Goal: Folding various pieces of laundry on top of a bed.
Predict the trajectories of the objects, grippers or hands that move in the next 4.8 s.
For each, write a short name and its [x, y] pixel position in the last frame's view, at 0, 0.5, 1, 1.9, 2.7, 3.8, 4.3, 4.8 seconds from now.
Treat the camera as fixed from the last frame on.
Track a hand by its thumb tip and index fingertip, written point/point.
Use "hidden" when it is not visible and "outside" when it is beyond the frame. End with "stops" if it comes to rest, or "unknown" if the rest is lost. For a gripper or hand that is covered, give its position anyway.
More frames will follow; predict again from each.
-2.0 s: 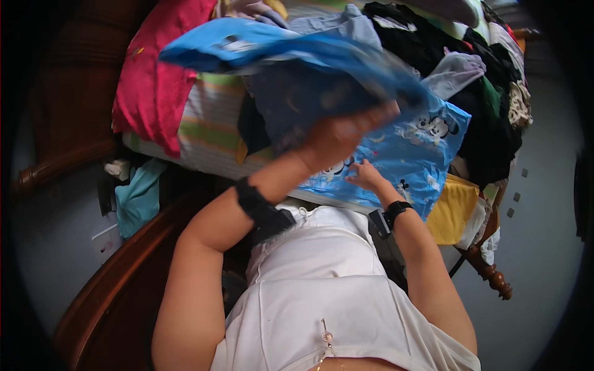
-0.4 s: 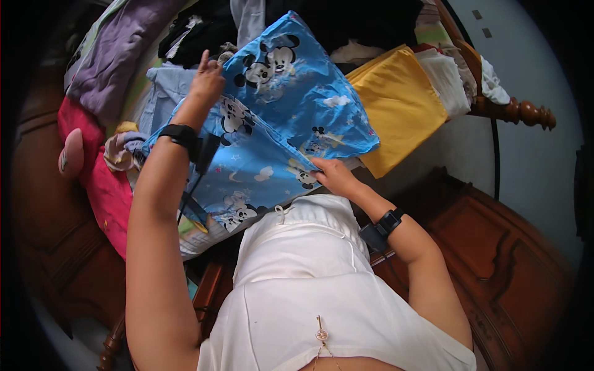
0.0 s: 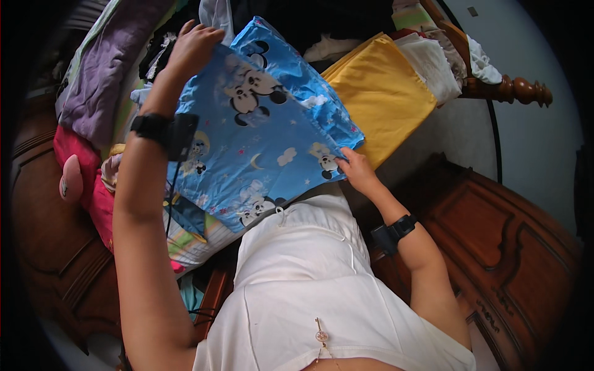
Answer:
blue Mickey Mouse print sheet: [255, 134] [272, 131] [271, 136] [76, 129] [192, 127] [195, 128] [196, 122] [201, 121]
left hand: [208, 46]/[217, 39] [261, 29]/[279, 17] [254, 45]/[263, 47] [34, 205]/[32, 206] [213, 212]/[207, 206] [213, 200]/[211, 199] [206, 195]/[210, 193] [208, 197]/[208, 198]
right hand: [337, 161]/[338, 156] [349, 144]/[357, 125] [342, 157]/[340, 150] unknown

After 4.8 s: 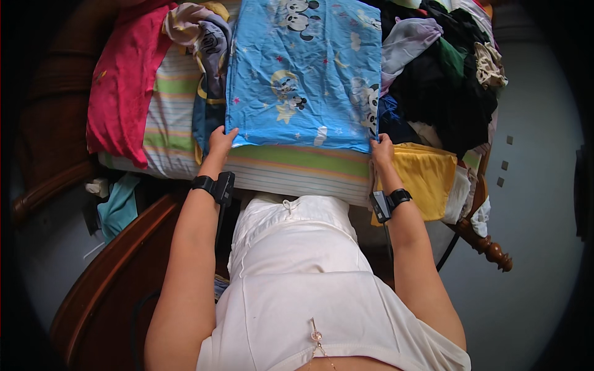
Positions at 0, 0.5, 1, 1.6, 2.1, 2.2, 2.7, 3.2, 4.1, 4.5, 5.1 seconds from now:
blue Mickey Mouse print sheet: [305, 74] [300, 71] [304, 70] [307, 78] [303, 103] [302, 104] [304, 94] [302, 96] [299, 99] [299, 91] [299, 82]
left hand: [238, 130]/[232, 130] [234, 129]/[226, 125] [234, 129]/[229, 124] [228, 131]/[216, 112] [225, 172]/[230, 147] [222, 172]/[223, 146] [214, 106]/[218, 109] [217, 169]/[220, 164] [230, 151]/[246, 140] [229, 155]/[245, 144] [237, 138]/[253, 126]
right hand: [371, 139]/[376, 140] [364, 141]/[367, 139] [366, 135]/[364, 131] [369, 146]/[375, 131] [364, 182]/[354, 180] [362, 180]/[353, 179] [396, 112]/[385, 114] [367, 170]/[364, 164] [359, 181]/[352, 173] [368, 136]/[366, 130] [374, 81]/[371, 81]

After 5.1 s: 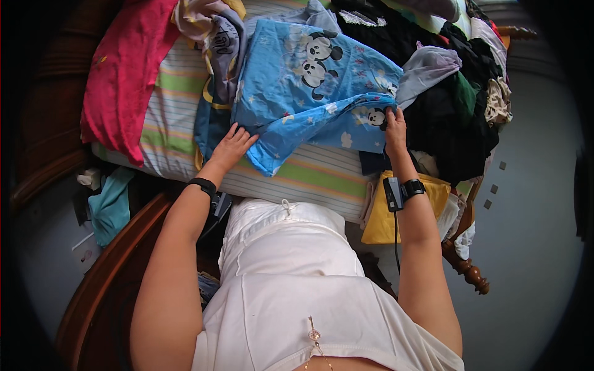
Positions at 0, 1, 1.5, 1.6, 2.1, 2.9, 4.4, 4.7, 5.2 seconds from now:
blue Mickey Mouse print sheet: [313, 97] [317, 95] [317, 97] [311, 109] [305, 130] [298, 130] [300, 129] [312, 118] [310, 114]
left hand: [241, 145]/[260, 135] [247, 108]/[242, 101] [226, 107]/[227, 105] [223, 110]/[220, 112] [211, 140]/[213, 120] [217, 140]/[210, 119] [211, 139]/[208, 131] [219, 87]/[216, 79] [234, 116]/[231, 114]
right hand: [388, 108]/[384, 107] [368, 146]/[369, 144] [382, 146]/[385, 141] [377, 158]/[379, 154] [365, 187]/[379, 170] [350, 194]/[346, 186] [351, 190]/[347, 174] [381, 162]/[393, 144] [352, 173]/[353, 164]

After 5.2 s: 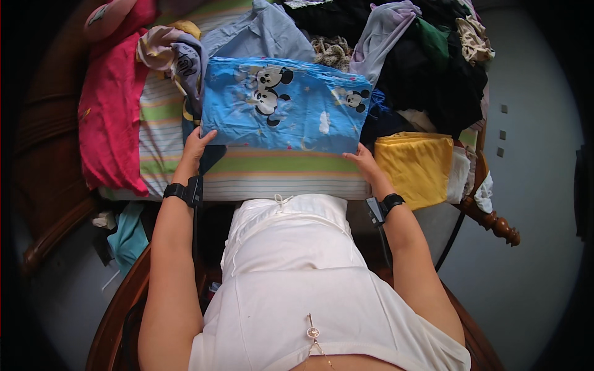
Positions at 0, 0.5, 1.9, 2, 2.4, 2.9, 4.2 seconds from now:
blue Mickey Mouse print sheet: [286, 106] [281, 119] [275, 125] [274, 125] [275, 126] [303, 127] [418, 168]
left hand: [215, 129]/[213, 128] [197, 131]/[196, 130] [214, 142]/[207, 138] [215, 145]/[208, 139] [211, 134]/[206, 132] [233, 123]/[232, 119] [383, 187]/[401, 176]
right hand: [344, 151]/[344, 142] [355, 150]/[354, 149] [332, 150]/[343, 142] [331, 152]/[339, 144] [330, 145]/[330, 140] [361, 147]/[359, 140] [393, 172]/[401, 157]

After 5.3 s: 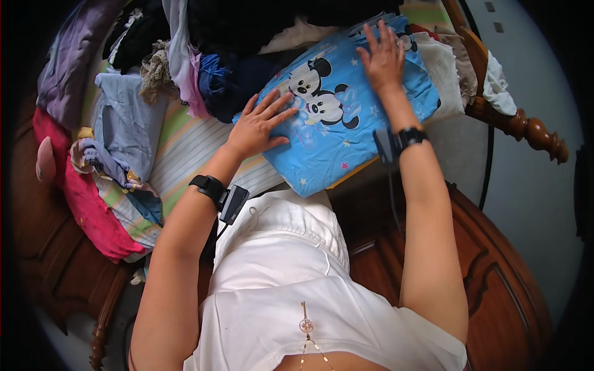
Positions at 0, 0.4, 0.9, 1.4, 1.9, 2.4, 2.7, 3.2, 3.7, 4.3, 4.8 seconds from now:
yellow and lavender patterned pillowcase: [107, 169] [107, 169] [107, 169] [107, 169] [105, 164] [97, 196] [101, 197] [115, 169] [115, 163] [96, 191] [85, 197]
plain pale blue cloth: [128, 121] [128, 121] [128, 121] [128, 121] [128, 121] [101, 182] [91, 212] [86, 310] stops
left hand: [285, 142]/[298, 110] [272, 139]/[282, 108] [257, 123]/[247, 111] [180, 144]/[178, 145] [147, 154]/[146, 156] [162, 179]/[162, 171] [183, 187]/[185, 175] [141, 176]/[137, 179] [154, 162]/[149, 157] [87, 181]/[82, 175] [55, 215]/[47, 208]
right hand: [358, 48]/[363, 28] [357, 133]/[356, 112] [281, 151]/[264, 138] [279, 158]/[263, 142] [278, 156]/[270, 143] [190, 168]/[190, 151] [171, 186]/[165, 172] [214, 158]/[214, 144] [193, 168]/[192, 155] [145, 184]/[136, 164] [143, 175]/[127, 149]

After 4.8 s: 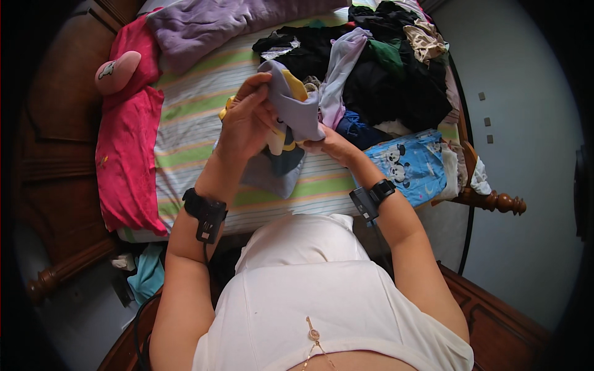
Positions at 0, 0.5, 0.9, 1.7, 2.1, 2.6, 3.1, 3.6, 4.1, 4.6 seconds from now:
yellow and lavender patterned pillowcase: [281, 116] [285, 127] [299, 132] [296, 54] [302, 126] [297, 128] [297, 126] [297, 121] [306, 116] [299, 105]
left hand: [260, 91]/[266, 77] [288, 119]/[279, 84] [283, 165]/[284, 155] [201, 106]/[205, 93] [235, 178]/[238, 177] [238, 182]/[231, 175] [236, 186]/[237, 189] [213, 152]/[211, 148] [233, 136]/[231, 127] [282, 128]/[280, 121]
right hand: [307, 147]/[298, 123] [309, 129]/[303, 113] [365, 97]/[356, 90] [456, 92]/[458, 88] [409, 155]/[418, 136] [388, 166]/[385, 161] [423, 133]/[418, 127] [435, 131]/[431, 124] [376, 114]/[368, 114] [290, 129]/[292, 121]

